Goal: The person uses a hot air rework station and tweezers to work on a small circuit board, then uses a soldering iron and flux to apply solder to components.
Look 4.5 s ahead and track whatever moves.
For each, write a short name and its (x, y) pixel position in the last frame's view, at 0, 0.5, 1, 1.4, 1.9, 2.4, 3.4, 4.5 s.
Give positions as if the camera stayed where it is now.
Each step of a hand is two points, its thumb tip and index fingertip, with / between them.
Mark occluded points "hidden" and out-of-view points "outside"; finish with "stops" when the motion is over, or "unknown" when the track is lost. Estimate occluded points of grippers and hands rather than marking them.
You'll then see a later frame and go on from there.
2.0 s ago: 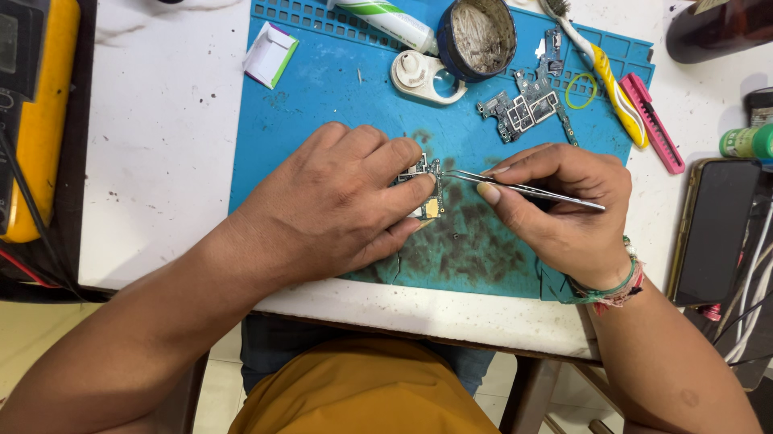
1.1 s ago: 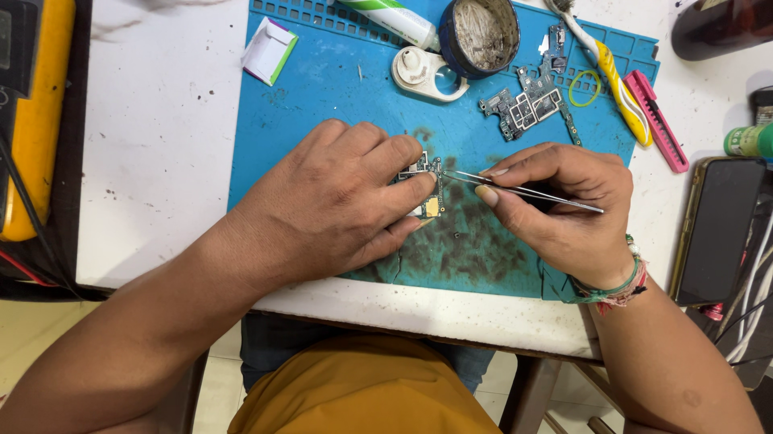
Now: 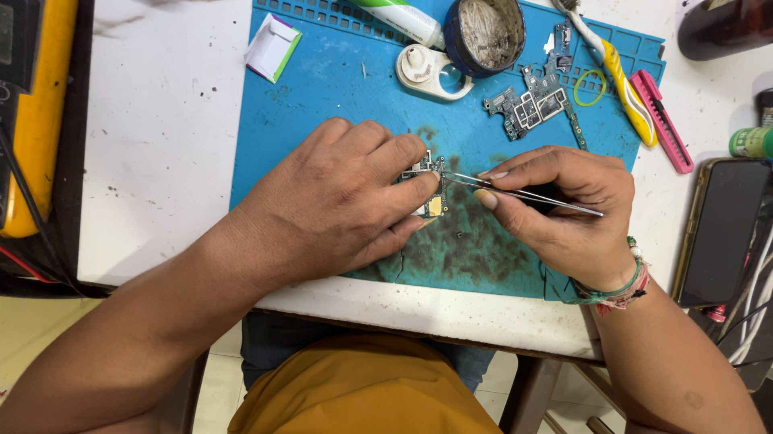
curved metal tweezers: (524, 194) (525, 191) (526, 191) (526, 193) (525, 192) (526, 189) (542, 171) (550, 208)
left hand: (417, 227)/(427, 180) (416, 228)/(429, 177) (417, 228)/(429, 178) (418, 228)/(430, 178) (418, 226)/(429, 176) (419, 223)/(427, 171) (411, 233)/(449, 163) outside
right hand: (491, 198)/(498, 183) (493, 193)/(501, 181) (494, 193)/(501, 181) (495, 194)/(501, 182) (493, 193)/(499, 182) (492, 193)/(500, 180) (508, 172)/(522, 155) (516, 196)/(525, 180)

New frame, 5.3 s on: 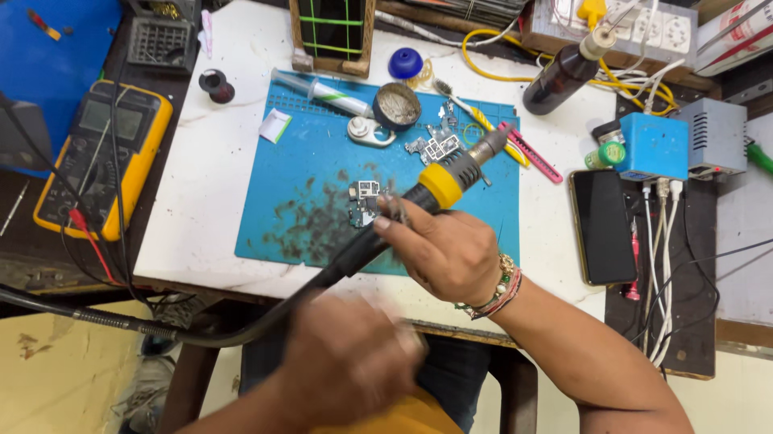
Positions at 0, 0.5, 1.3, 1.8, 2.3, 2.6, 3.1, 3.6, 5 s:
curved metal tweezers: hidden hidden (444, 183) (442, 193) stops
black and yellow hot air gun: (411, 207) (409, 212) (288, 105) stops
left hand: (411, 343)/(399, 323) (386, 260)/(374, 200) (289, 50)/(289, 81) (296, 57)/(298, 88) (302, 63)/(304, 95) (305, 65)/(307, 95) (306, 67)/(310, 92) (305, 66)/(306, 94) (306, 72)/(306, 98)
right hand: (398, 234)/(383, 218) (406, 245)/(413, 226) (426, 184)/(422, 163) (421, 197)/(423, 189) (416, 204)/(418, 194) stops

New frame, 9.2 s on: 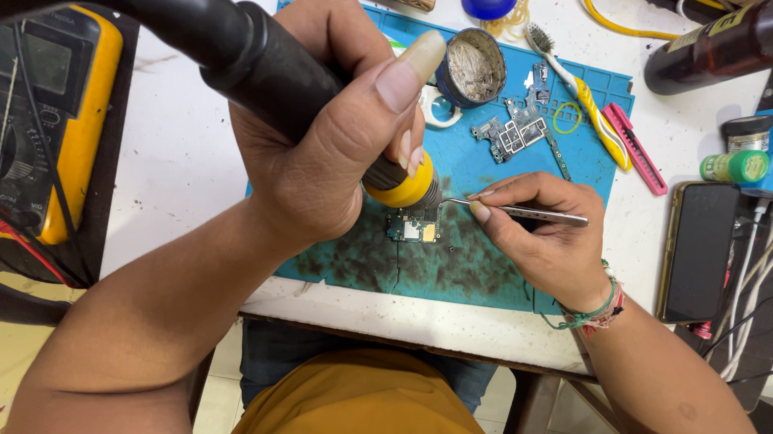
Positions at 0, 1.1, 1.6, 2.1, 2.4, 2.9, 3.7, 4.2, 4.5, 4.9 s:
curved metal tweezers: (513, 210) (514, 211) (514, 211) (516, 210) (516, 213) (514, 214) (551, 199) (550, 198) (536, 203) (514, 214)
black and yellow hot air gun: (342, 124) (342, 124) (342, 125) (340, 125) (338, 128) (334, 131) (332, 128) stops
left hand: (404, 71)/(377, 115) (408, 71)/(377, 119) (404, 71)/(379, 117) (404, 72)/(378, 119) (398, 78)/(376, 125) (394, 79)/(374, 132) (395, 70)/(370, 125) (396, 74)/(371, 131) stops
right hand: (483, 213)/(488, 201) (482, 213)/(488, 204) (482, 213)/(488, 204) (485, 214)/(491, 203) (489, 220)/(491, 209) (488, 223)/(488, 209) (522, 196)/(533, 183) (512, 198)/(515, 176) (501, 196)/(506, 191) (479, 210)/(494, 207)

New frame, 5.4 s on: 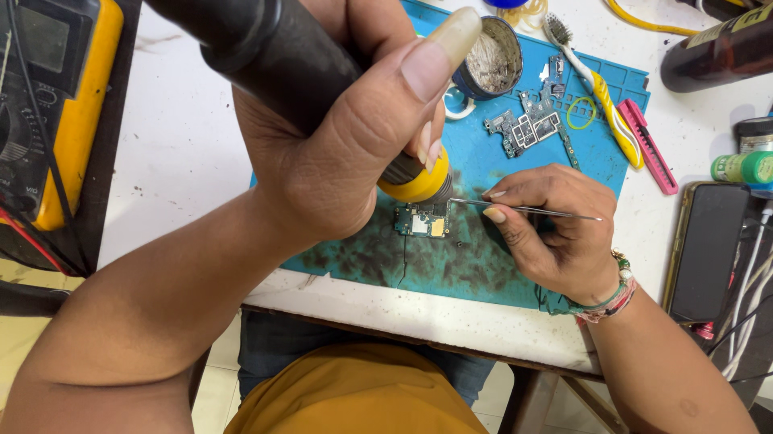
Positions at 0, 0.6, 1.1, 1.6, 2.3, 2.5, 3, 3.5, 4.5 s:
black and yellow hot air gun: (350, 111) (352, 112) (353, 113) (341, 110) (292, 69) (301, 72) (302, 74) (304, 73) (324, 88)
left hand: (430, 57)/(398, 124) (430, 58)/(398, 127) (427, 57)/(399, 123) (396, 45)/(385, 112) outside/(202, 41) outside/(195, 47) outside/(192, 55) outside/(188, 58) outside/(220, 63)

